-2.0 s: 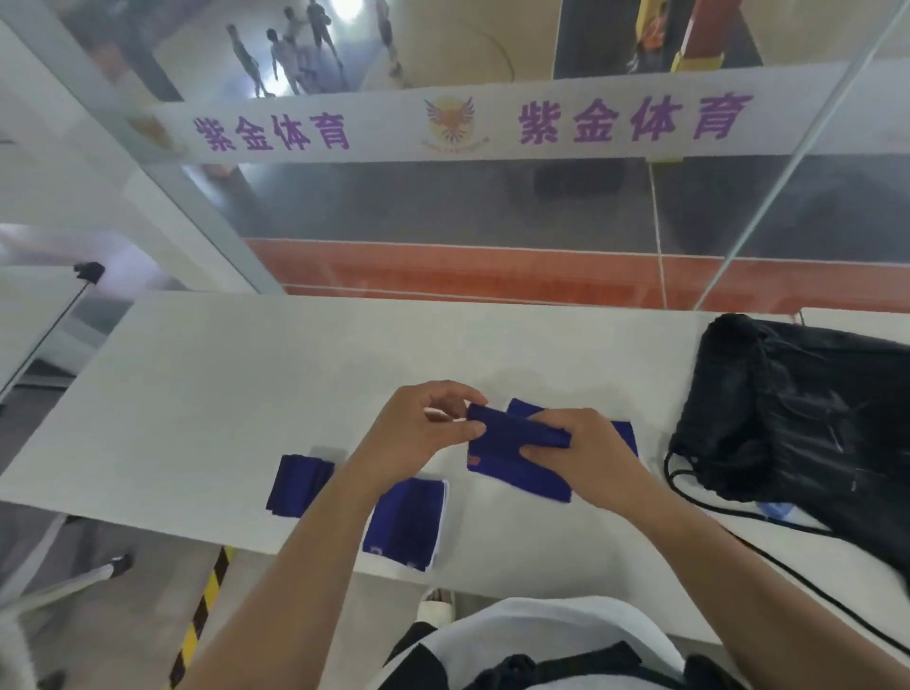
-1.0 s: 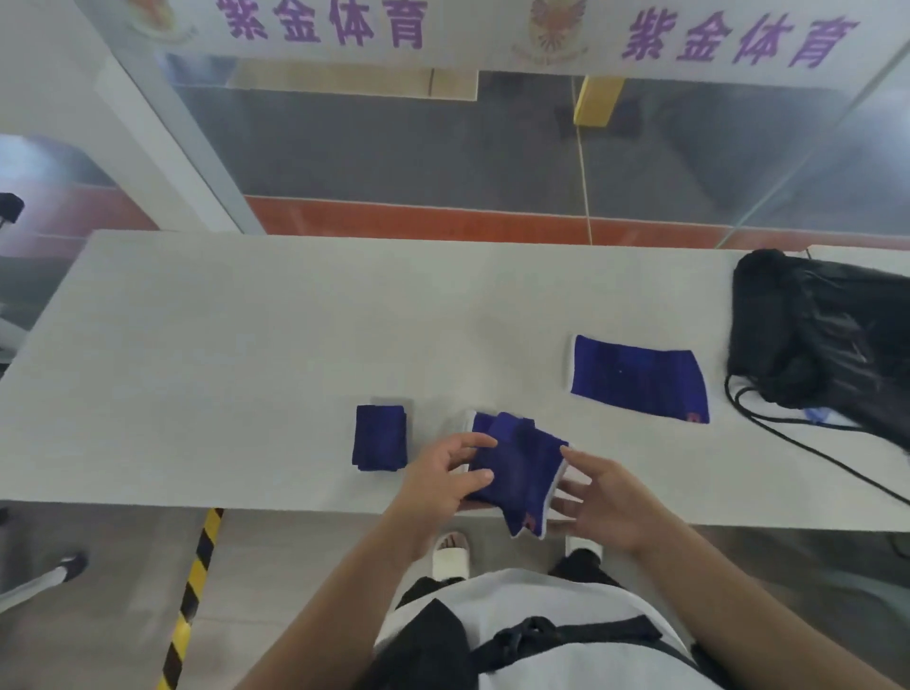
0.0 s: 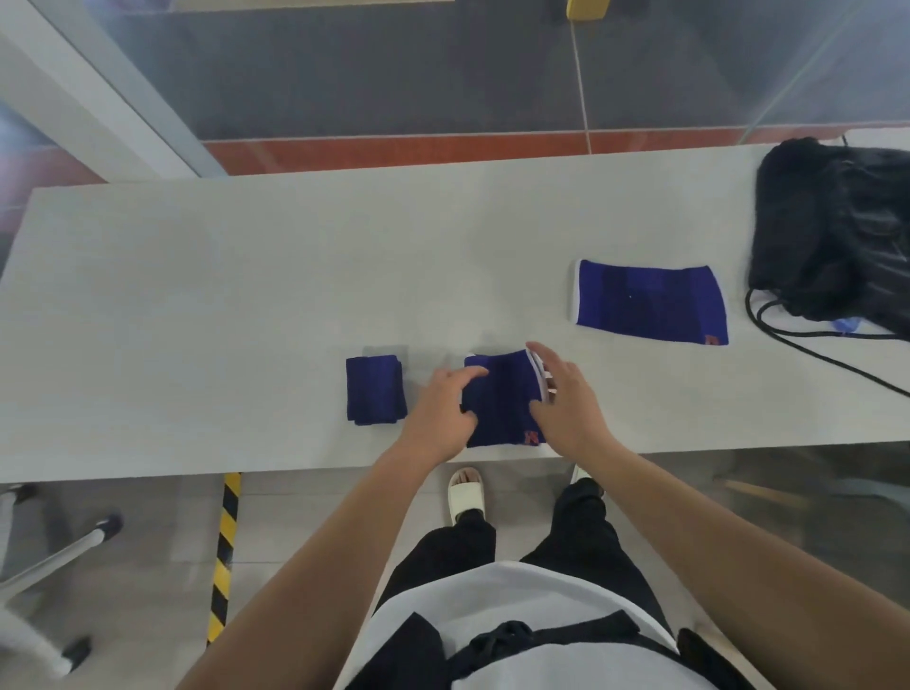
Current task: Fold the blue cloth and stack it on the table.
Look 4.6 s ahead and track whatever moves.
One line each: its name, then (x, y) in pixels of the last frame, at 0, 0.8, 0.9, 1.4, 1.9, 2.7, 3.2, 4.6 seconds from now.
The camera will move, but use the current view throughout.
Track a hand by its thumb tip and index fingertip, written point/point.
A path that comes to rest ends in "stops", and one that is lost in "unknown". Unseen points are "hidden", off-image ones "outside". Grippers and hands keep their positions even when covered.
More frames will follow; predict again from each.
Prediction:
blue cloth with white trim: (505, 398) (511, 393) (512, 392) (535, 378) stops
blue cloth with white trim: (648, 303) (648, 303) (648, 303) (619, 310) (612, 301) (649, 312) (694, 340) (528, 418)
left hand: (468, 411)/(484, 366) (495, 405)/(479, 350) (502, 396)/(485, 341) (612, 305)/(562, 278) (659, 265)/(662, 259) (721, 311)/(711, 257) (762, 297)/(767, 290) (486, 422)/(499, 400)
right hand: (530, 400)/(529, 342) (512, 419)/(531, 364) (519, 421)/(535, 361) (697, 334)/(730, 306) (698, 301)/(711, 261) (759, 272)/(741, 256) (822, 275)/(837, 270) (571, 396)/(575, 374)

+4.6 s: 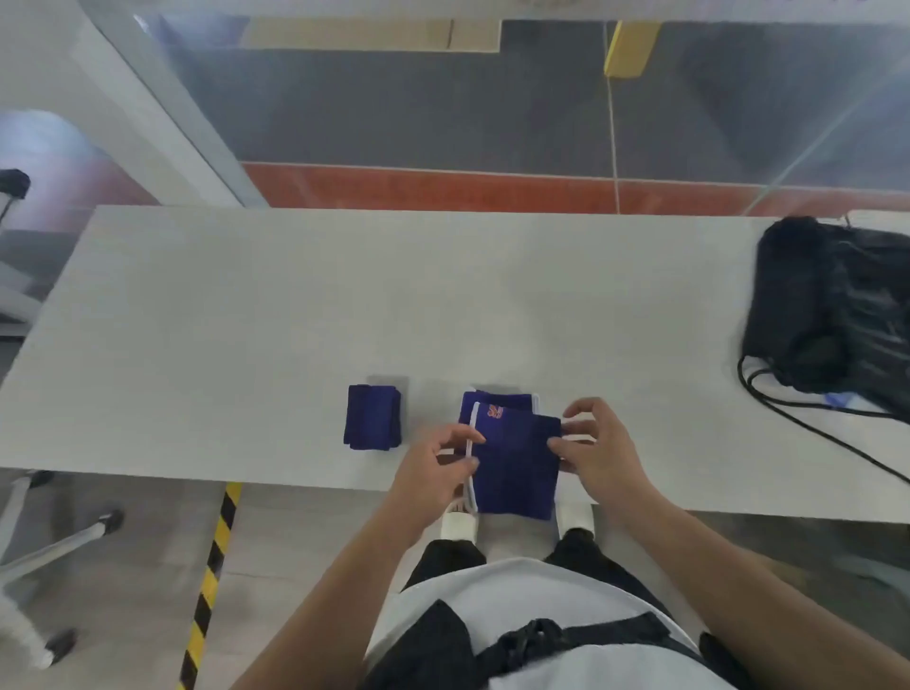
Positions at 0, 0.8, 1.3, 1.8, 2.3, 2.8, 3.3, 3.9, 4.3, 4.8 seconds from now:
blue cloth with white trim: (515, 460) (496, 432) (488, 432) (501, 448) (501, 448) (501, 448) (501, 448) (501, 448) (497, 454) (506, 366)
small stack of folded blue cloths: (373, 417) (373, 417) (373, 417) (376, 416) (384, 415) (476, 409) (504, 422) (493, 419) (489, 424) (499, 417)
left hand: (472, 460)/(485, 440) (481, 440)/(472, 387) (473, 430)/(468, 375) (378, 423)/(364, 418) (393, 423)/(382, 423) (477, 423)/(458, 392) (514, 434)/(492, 419) (496, 428)/(468, 415) (490, 432)/(462, 429) (484, 436)/(470, 388)
right hand: (555, 443)/(560, 422) (506, 441)/(524, 396) (498, 442)/(514, 390) (518, 445)/(561, 411) (532, 461)/(569, 436) (561, 433)/(566, 428) (517, 429)/(518, 424) (498, 425)/(505, 424) (492, 430)/(512, 423) (504, 431)/(506, 384)

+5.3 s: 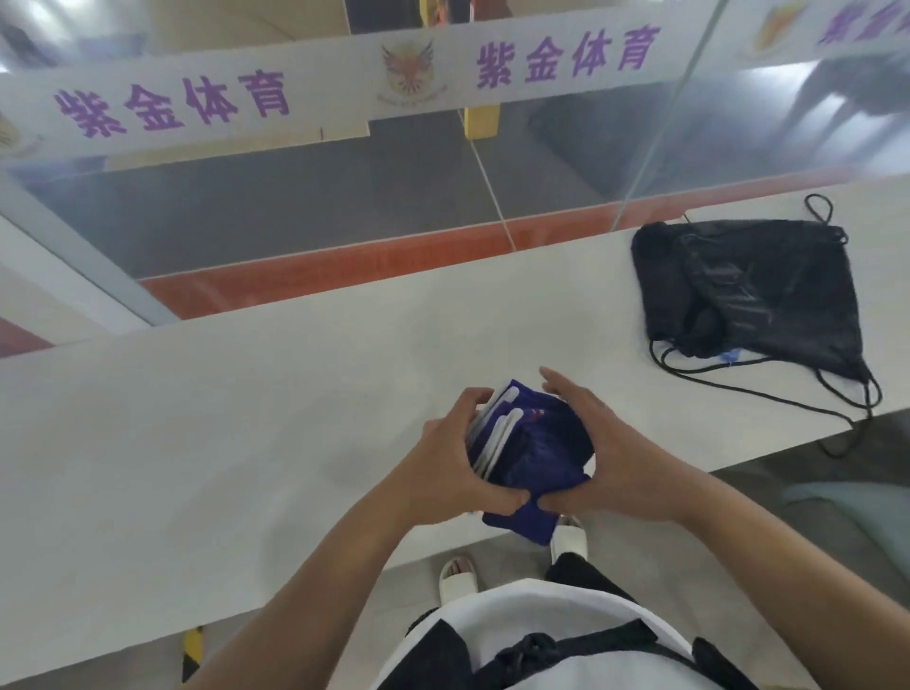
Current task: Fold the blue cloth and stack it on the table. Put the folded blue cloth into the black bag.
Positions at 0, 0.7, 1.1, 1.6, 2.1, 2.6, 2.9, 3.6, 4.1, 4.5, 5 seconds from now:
blue cloth with white trim: (540, 411) (765, 425) (906, 415) outside (901, 367) (897, 351) (897, 409) (743, 399) (739, 424) (776, 404) hidden
small stack of folded blue cloths: (532, 467) (689, 464) (815, 449) (879, 429) (814, 398) (804, 377) (798, 428) (665, 408) (665, 436) (686, 418) (692, 312)
black drawstring bag: (751, 292) (751, 292) (780, 286) (737, 293) (649, 344) (601, 360) (587, 363) (625, 332) (603, 343) (654, 342) (714, 349)
left hand: (527, 501)/(510, 404) (702, 485)/(704, 402) (682, 339)/(688, 318) (680, 311)/(689, 290) (627, 376)/(616, 385) (668, 438)/(627, 403) (627, 434)/(622, 415) (652, 343)/(656, 324) (600, 385)/(648, 369) (644, 351)/(709, 279) (693, 334)/(743, 250)
right hand: (538, 509)/(535, 376) (710, 484)/(700, 424) (839, 455)/(842, 426) outside (856, 397)/(823, 384) (848, 374)/(827, 363) (838, 426)/(831, 419) (681, 418)/(715, 402) (681, 445)/(721, 423) (703, 429)/(745, 405) (664, 321)/(687, 301)

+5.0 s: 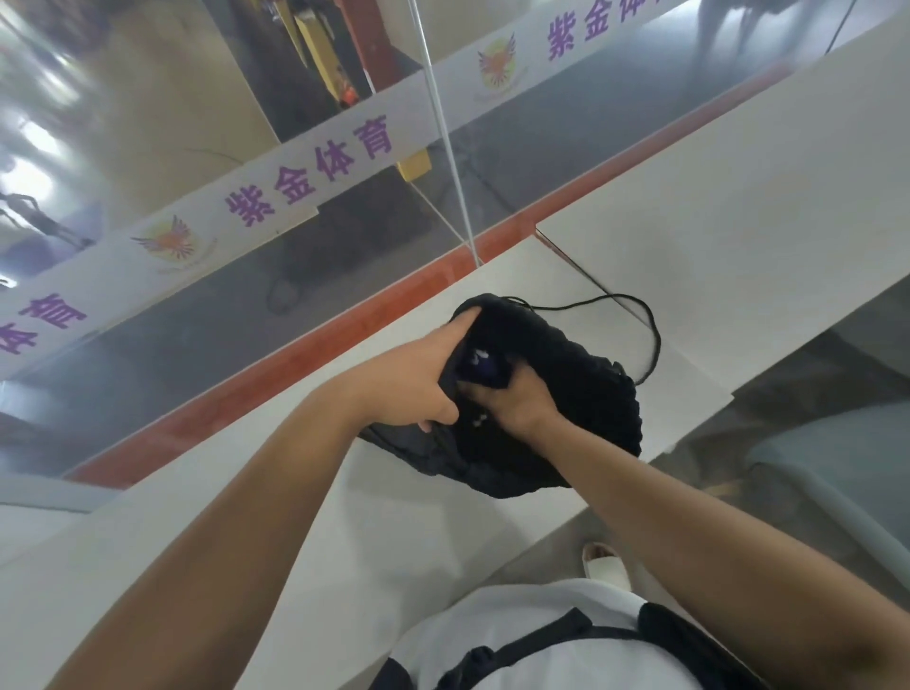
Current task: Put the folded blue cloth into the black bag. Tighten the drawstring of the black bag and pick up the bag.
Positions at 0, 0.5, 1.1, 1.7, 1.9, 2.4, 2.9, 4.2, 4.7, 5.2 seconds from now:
black drawstring bag: (505, 405) (492, 417) (497, 441) (485, 406) (438, 348) (425, 329) (426, 343) (435, 363) (418, 341) (426, 379)
left hand: (459, 411)/(481, 313) (451, 445)/(455, 353) (470, 590)/(469, 575) (362, 482)/(383, 470) (279, 366)/(302, 360) (224, 317)/(242, 336) (224, 326)/(228, 372) (364, 315)/(371, 309) (307, 266)/(298, 316) (304, 334)/(293, 372)
right hand: (460, 390)/(482, 359) (572, 414)/(576, 360) (637, 470)/(616, 446) (607, 360)/(610, 372) (541, 251)/(559, 269) (529, 166)/(551, 190) (537, 160)/(563, 199) (442, 276)/(443, 281) (426, 222)/(473, 242) (512, 276)/(543, 289)

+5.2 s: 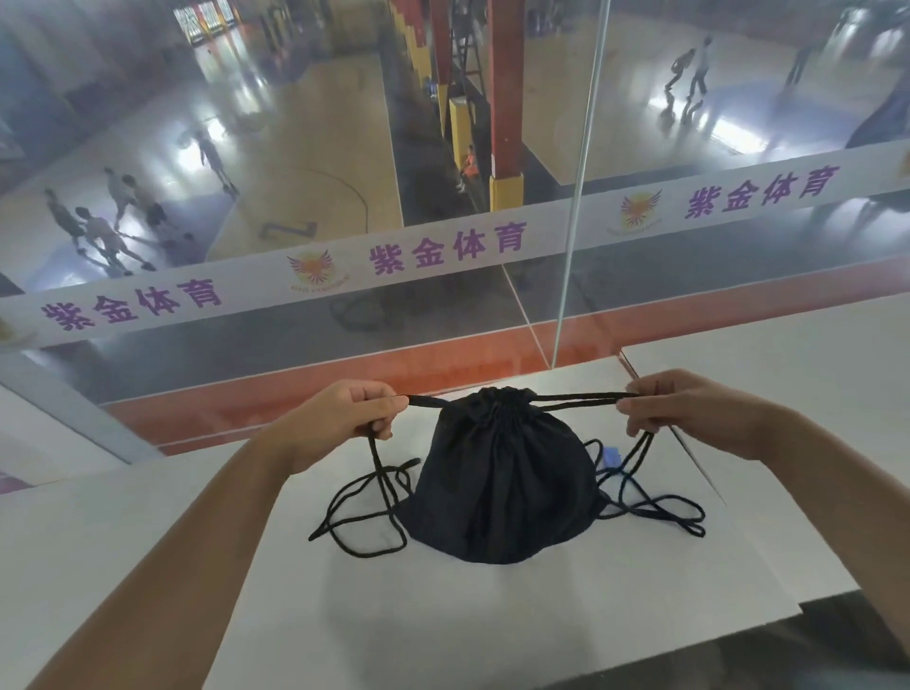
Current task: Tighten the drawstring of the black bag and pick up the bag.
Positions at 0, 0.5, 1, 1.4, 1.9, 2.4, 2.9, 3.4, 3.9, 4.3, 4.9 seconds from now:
black drawstring bag: (500, 478) (457, 512) (489, 487) (488, 499) outside hidden hidden hidden hidden hidden hidden
left hand: (408, 397)/(384, 426) (431, 407)/(432, 428) (460, 470)/(452, 444) (435, 455)/(436, 458) outside unknown
right hand: (613, 411)/(635, 430) (589, 424)/(590, 439) (559, 489)/(545, 458) (593, 498)/(585, 503) outside unknown

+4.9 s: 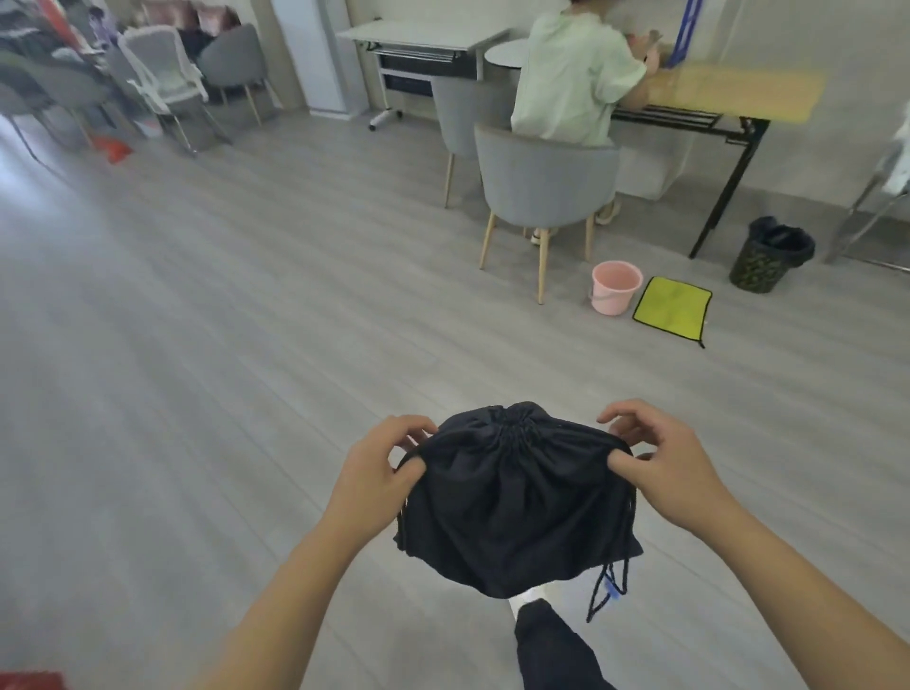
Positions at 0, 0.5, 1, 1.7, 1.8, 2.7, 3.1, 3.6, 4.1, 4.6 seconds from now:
black drawstring bag: (515, 498) (415, 248) (367, 129) (321, 80) (317, 77) (333, 26) (342, 7) outside outside outside
left hand: (412, 464)/(436, 435) (348, 258)/(360, 230) (327, 130)/(333, 110) (291, 77)/(294, 71) (290, 77)/(292, 68) (314, 30)/(317, 18) (329, 10)/outside outside outside outside
right hand: (609, 462)/(596, 428) (458, 223)/(443, 204) (410, 117)/(399, 99) (346, 72)/(339, 63) (342, 68)/(335, 59) (353, 23)/(348, 14) (362, 4)/outside outside outside outside

